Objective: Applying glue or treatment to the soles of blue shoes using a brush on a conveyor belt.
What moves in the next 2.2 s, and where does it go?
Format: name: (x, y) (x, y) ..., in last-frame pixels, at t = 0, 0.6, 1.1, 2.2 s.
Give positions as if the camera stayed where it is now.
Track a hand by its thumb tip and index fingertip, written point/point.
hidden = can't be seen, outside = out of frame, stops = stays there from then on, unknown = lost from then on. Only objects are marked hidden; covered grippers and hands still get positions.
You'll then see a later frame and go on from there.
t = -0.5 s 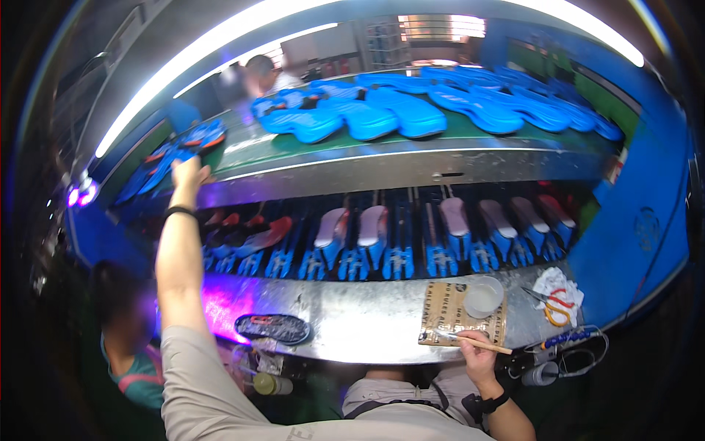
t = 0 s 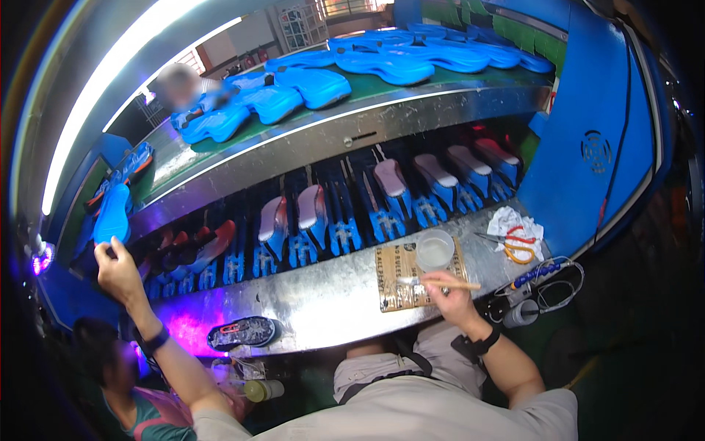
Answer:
blue shoe sole: (112, 215) (298, 356) (342, 340) (328, 324)
wooden-handled glue brush: (443, 283) (449, 241) (434, 276) (405, 329)
left hand: (113, 237)/(110, 244) (232, 313)/(237, 312) (327, 353)/(347, 330) (319, 340)/(326, 313)
right hand: (428, 286)/(425, 278) (442, 248)/(443, 248) (418, 280)/(414, 275) (386, 340)/(379, 334)

